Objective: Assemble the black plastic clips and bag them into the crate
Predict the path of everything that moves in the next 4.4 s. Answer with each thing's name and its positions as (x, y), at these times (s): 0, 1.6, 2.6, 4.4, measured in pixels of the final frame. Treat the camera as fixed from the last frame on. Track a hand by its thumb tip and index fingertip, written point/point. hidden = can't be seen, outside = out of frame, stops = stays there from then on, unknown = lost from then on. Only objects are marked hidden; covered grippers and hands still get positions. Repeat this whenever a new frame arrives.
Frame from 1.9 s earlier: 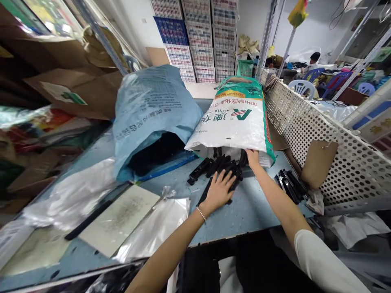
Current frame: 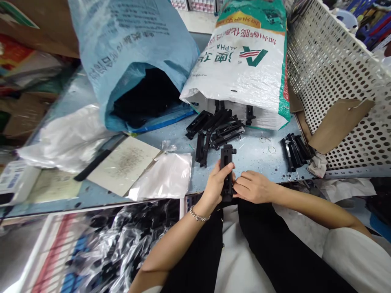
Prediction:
black plastic clip: (227, 173) (233, 180) stops
black plastic clip: hidden (227, 154) (219, 156) (233, 175)
left hand: (233, 163)/(232, 166) (235, 156)/(235, 150) (229, 157)/(218, 149) (229, 158)/(220, 140)
right hand: (233, 196)/(238, 193) (241, 152)/(240, 156) (228, 171)/(233, 186) (237, 152)/(236, 150)

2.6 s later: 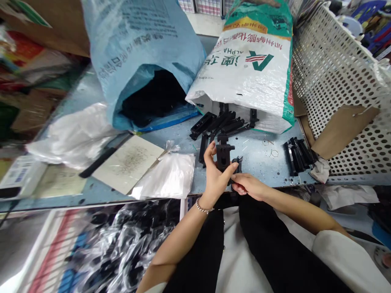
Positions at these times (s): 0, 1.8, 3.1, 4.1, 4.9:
black plastic clip: (224, 159) (249, 169) stops
black plastic clip: hidden (229, 160) (233, 165) (223, 164) (229, 170)
left hand: (233, 160)/(222, 151) (234, 161)/(225, 143) (238, 165)/(226, 146) unknown
right hand: (231, 174)/(235, 189) (242, 155)/(241, 153) (241, 150)/(243, 164) (230, 182)/(236, 180) (251, 125)/(251, 124)

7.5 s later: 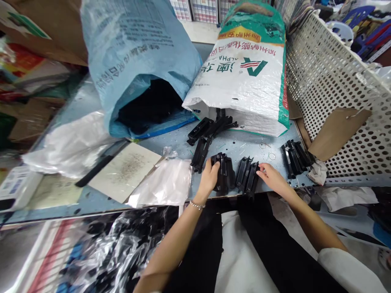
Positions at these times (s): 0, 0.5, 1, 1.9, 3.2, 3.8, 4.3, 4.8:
black plastic clip: (252, 179) (260, 177) (255, 176) stops
black plastic clip: (200, 154) (202, 148) (229, 185) (219, 183) (173, 194) (167, 198) (186, 214) (191, 177)
left hand: (218, 162)/(217, 157) (217, 157)/(210, 148) (223, 166)/(240, 176) (223, 169)/(227, 170) unknown
right hand: (259, 171)/(259, 167) (262, 163)/(261, 161) (239, 164)/(234, 155) (228, 192)/(230, 188) (180, 219)/(195, 232) (180, 211)/(192, 226) (201, 206)/(194, 196) (201, 183)/(194, 194)

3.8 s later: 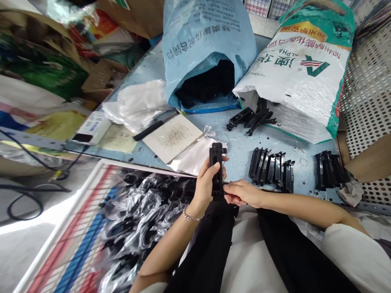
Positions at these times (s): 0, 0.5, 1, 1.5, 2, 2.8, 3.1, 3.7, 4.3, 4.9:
black plastic clip: (256, 164) (256, 164) (256, 164) (256, 164) (256, 164) (244, 165) (245, 149) (228, 168) (224, 167) (215, 173)
black plastic clip: (217, 169) (226, 189) (236, 158) (221, 168) (228, 167) hidden hidden hidden hidden hidden
small clear plastic bag: hidden (201, 156) (203, 156) (202, 155) (226, 163) (148, 190) hidden hidden hidden hidden
small clear plastic bag: hidden hidden hidden hidden hidden (203, 158) (204, 156) (205, 158) (204, 156) (211, 169)
left hand: (219, 162)/(225, 159) (223, 170)/(226, 179) (211, 155)/(207, 158) (205, 164)/(213, 153) (223, 189)/(237, 177) (161, 192)/(164, 195) (214, 159)/(214, 163) (207, 157)/(199, 156) (203, 165)/(211, 152) (219, 195)/(227, 181)
right hand: (224, 184)/(227, 202) (238, 187)/(233, 176) (242, 166)/(232, 175) (229, 166)/(218, 180) (232, 176)/(230, 182) (252, 153)/(245, 154) (251, 155)/(250, 152) (233, 176)/(228, 179) (228, 174)/(221, 178) (231, 185)/(226, 180)

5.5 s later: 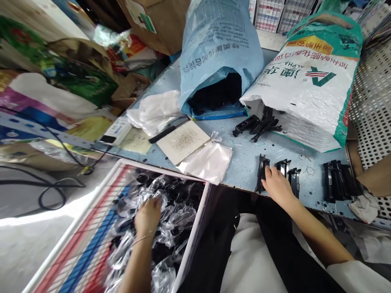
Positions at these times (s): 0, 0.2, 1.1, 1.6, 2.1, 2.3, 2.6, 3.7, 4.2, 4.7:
black plastic clip: (294, 181) (294, 181) (294, 181) (294, 181) (294, 181) (294, 181) (294, 181) (294, 181) (294, 181) (288, 187)
black plastic clip: (283, 168) (283, 168) (283, 168) (283, 168) (268, 177) (250, 168) (252, 167) (246, 167) (186, 193) hidden
black plastic clip: (263, 173) (262, 173) (228, 175) (189, 180) hidden hidden hidden hidden hidden hidden
small clear plastic bag: (209, 161) (210, 159) (211, 161) (179, 179) hidden hidden hidden hidden hidden hidden
small clear plastic bag: hidden hidden hidden (210, 161) (210, 161) (210, 160) (210, 159) (231, 157) (176, 188) hidden
left hand: (162, 197)/(163, 198) (215, 170)/(215, 168) (210, 174)/(221, 160) (203, 200)/(208, 188) unknown
right hand: (264, 179)/(265, 168) (264, 179)/(266, 169) (233, 184)/(228, 184) (250, 185)/(243, 178) (274, 166)/(267, 165) (262, 168)/(259, 167) (260, 172)/(257, 171) (244, 179)/(239, 180) (263, 188)/(253, 181) (294, 176)/(285, 176)

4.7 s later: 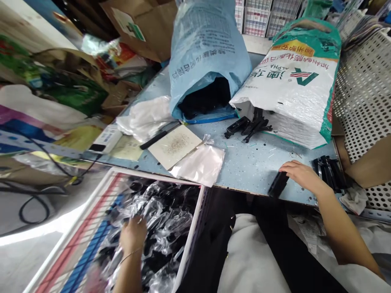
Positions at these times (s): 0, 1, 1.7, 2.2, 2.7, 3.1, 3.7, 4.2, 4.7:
black plastic clip: (279, 184) (219, 173) (217, 167) (171, 195) hidden hidden hidden hidden hidden
black plastic clip: hidden hidden hidden hidden (252, 130) (246, 157) (256, 183) (254, 173) (251, 166)
small clear plastic bag: (201, 164) (203, 164) (215, 164) (170, 193) hidden hidden hidden hidden hidden
right hand: (285, 173)/(277, 173) (231, 184)/(229, 186) (228, 178)/(226, 180) (232, 178)/(227, 173) (253, 135)/(253, 126) (249, 174)/(249, 164) (266, 166)/(267, 165) (257, 194)/(259, 188) (256, 187)/(257, 185)

